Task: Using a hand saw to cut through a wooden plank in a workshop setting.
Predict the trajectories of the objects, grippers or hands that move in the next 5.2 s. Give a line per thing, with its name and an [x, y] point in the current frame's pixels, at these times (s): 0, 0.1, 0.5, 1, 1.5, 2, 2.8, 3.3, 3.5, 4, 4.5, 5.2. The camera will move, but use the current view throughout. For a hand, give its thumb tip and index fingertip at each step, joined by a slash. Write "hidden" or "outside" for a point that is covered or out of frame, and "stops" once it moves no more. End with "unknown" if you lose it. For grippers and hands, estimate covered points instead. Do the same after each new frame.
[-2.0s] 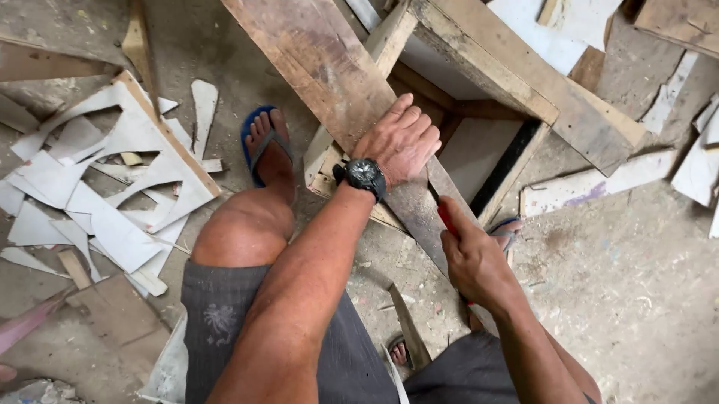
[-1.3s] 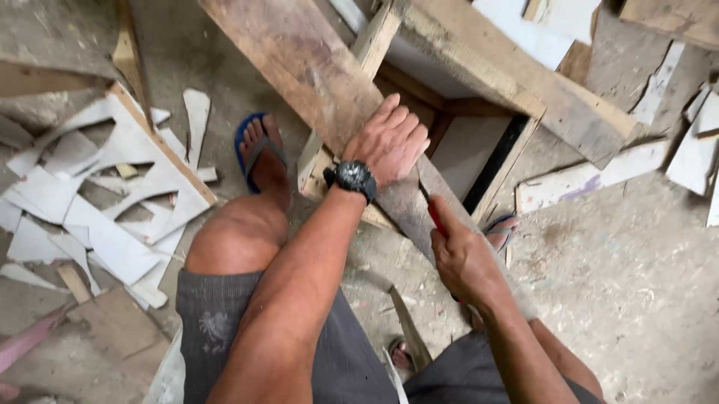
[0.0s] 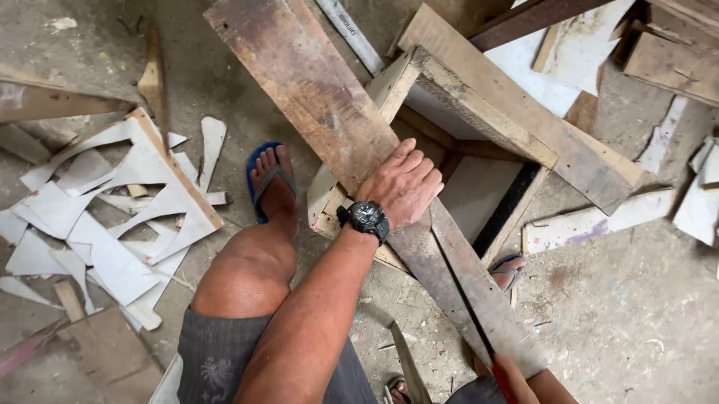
hand saw with red and black handle: [492, 357] [490, 350] [444, 254] [455, 275] [485, 352] [467, 302] [473, 350] [440, 253] [469, 342] [440, 258] stops
right hand: [473, 326]/[470, 280] [472, 336]/[471, 291] [448, 281]/[445, 242] [459, 303]/[456, 265] [487, 383]/[487, 334] [468, 340]/[467, 292] [477, 383]/[477, 329] [440, 285]/[439, 247] [466, 362]/[471, 308] [442, 281]/[439, 242] [442, 281]/[444, 242] [434, 282]/[432, 241]

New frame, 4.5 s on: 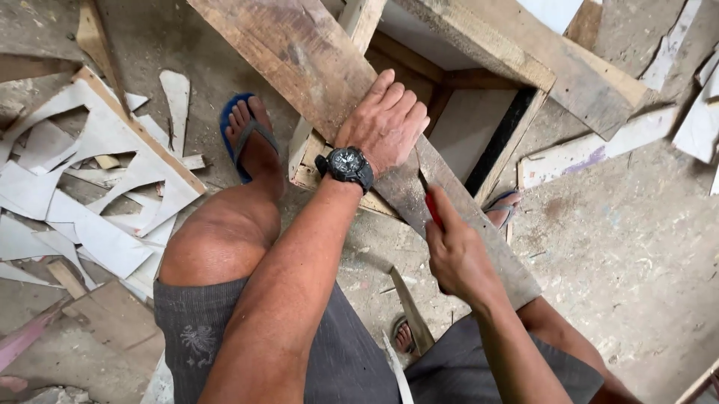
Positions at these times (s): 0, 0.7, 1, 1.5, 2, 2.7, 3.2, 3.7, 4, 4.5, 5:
hand saw with red and black handle: [430, 201] [427, 199] [450, 249] [418, 185] [434, 219] [430, 211] [462, 260] [451, 238] [447, 245] [469, 298] [457, 252]
left hand: [416, 111]/[411, 116] [424, 119]/[407, 118] [410, 115]/[411, 120] [414, 112]/[408, 117] [408, 115]/[409, 116] [408, 120]/[409, 122] [402, 120]/[412, 114] [401, 119]/[410, 117] [408, 117]/[411, 117] stops
right hand: [431, 223]/[432, 184] [424, 225]/[420, 183] [446, 267]/[448, 219] [423, 214]/[420, 175] [436, 252]/[435, 216] [434, 241]/[435, 203] [475, 310]/[480, 265] [456, 281]/[460, 240] [455, 285]/[452, 248] [478, 349]/[475, 304] [459, 293]/[458, 254]

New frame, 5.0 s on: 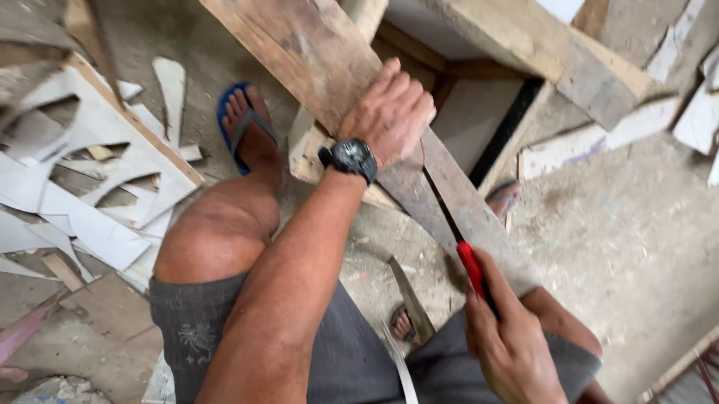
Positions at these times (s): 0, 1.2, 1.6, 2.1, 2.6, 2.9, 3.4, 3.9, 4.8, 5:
hand saw with red and black handle: [465, 249] [435, 203] [458, 244] [468, 294] [433, 194] [482, 306] [447, 220] [485, 302] [489, 268] [494, 264]
left hand: [414, 109]/[419, 111] [420, 107]/[418, 111] [423, 101]/[419, 110] [433, 106]/[422, 110] [420, 109]/[419, 113] [410, 110]/[411, 118] [420, 104]/[418, 110] [416, 106]/[416, 112] [432, 110]/[419, 110] [424, 104]/[421, 105]
right hand: [467, 291]/[465, 250] [444, 244]/[444, 201] [467, 290]/[465, 242] [478, 318]/[477, 273] [441, 238]/[443, 196] [468, 298]/[470, 250] [453, 262]/[452, 218] [497, 348]/[495, 305] [506, 314]/[509, 269] [507, 322]/[508, 274]

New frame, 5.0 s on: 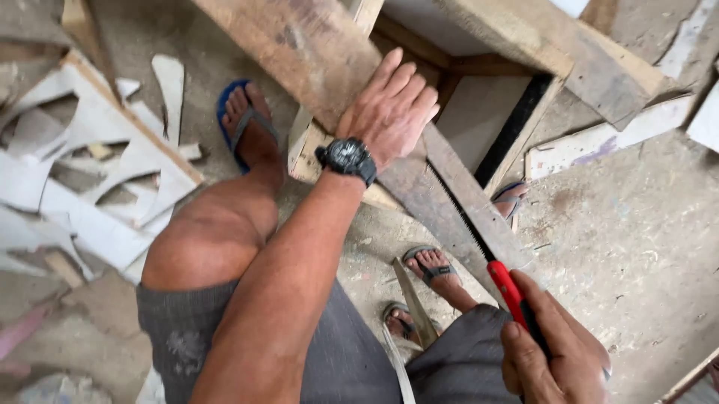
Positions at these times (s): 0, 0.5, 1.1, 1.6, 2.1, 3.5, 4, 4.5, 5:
hand saw with red and black handle: [495, 267] [506, 283] [465, 208] [501, 245] [498, 245] [471, 224] [495, 246] [492, 246] [480, 234]
left hand: [424, 101]/[421, 102] [424, 104]/[423, 104] [416, 99]/[420, 104] [406, 107]/[419, 106] [403, 110]/[405, 96] [397, 110]/[405, 108] [405, 106]/[406, 106] [398, 111]/[405, 106] [404, 104]/[405, 105]
right hand: [509, 328]/[510, 278] [530, 359]/[527, 298] [481, 244]/[471, 202] [521, 303]/[516, 252] [516, 304]/[512, 250] [491, 267]/[474, 219] [517, 295]/[504, 239] [514, 291]/[498, 238] [495, 279]/[481, 226]

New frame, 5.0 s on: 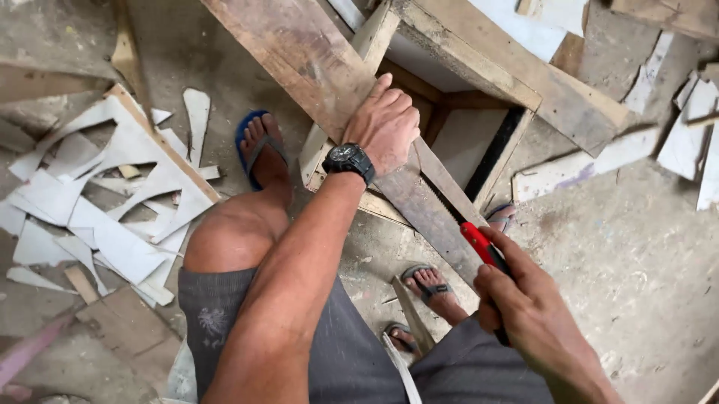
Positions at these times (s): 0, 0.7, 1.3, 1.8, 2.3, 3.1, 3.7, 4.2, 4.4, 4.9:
hand saw with red and black handle: [469, 230] [459, 232] [465, 240] [445, 216] [459, 226] [447, 213] [466, 263] [459, 243] [470, 270] [465, 252]
right hand: [481, 264]/[470, 226] [472, 267]/[465, 228] [479, 278]/[468, 240] [454, 249]/[446, 221] [465, 261]/[457, 229] [452, 239]/[446, 210] [481, 299]/[469, 260] [468, 276]/[456, 246] [482, 310]/[467, 273] [476, 296]/[464, 259]

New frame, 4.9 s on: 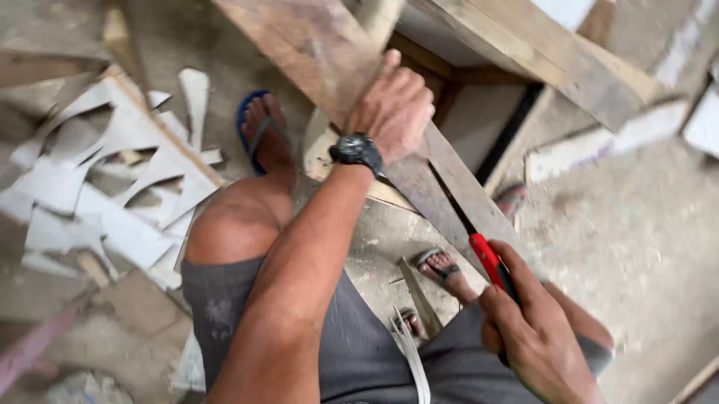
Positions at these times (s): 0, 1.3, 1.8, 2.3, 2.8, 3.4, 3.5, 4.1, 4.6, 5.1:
hand saw with red and black handle: [477, 241] [452, 218] [451, 204] [479, 262] [471, 247] [454, 222] [454, 220] [491, 287] [449, 213] [460, 227]
left hand: [423, 112]/[418, 112] [418, 108]/[414, 109] [419, 106]/[416, 107] [416, 106]/[415, 107] [413, 108]/[416, 107] [419, 105]/[415, 107] [415, 106]/[414, 108] [417, 102]/[413, 106] [414, 105]/[413, 107] [416, 99]/[413, 108]
right hand: [490, 289]/[476, 249] [466, 263]/[457, 229] [461, 240]/[457, 204] [487, 302]/[478, 264] [482, 290]/[473, 248] [459, 260]/[452, 225] [460, 260]/[453, 225] [500, 343]/[497, 293] [458, 247]/[448, 213] [472, 271]/[465, 234]

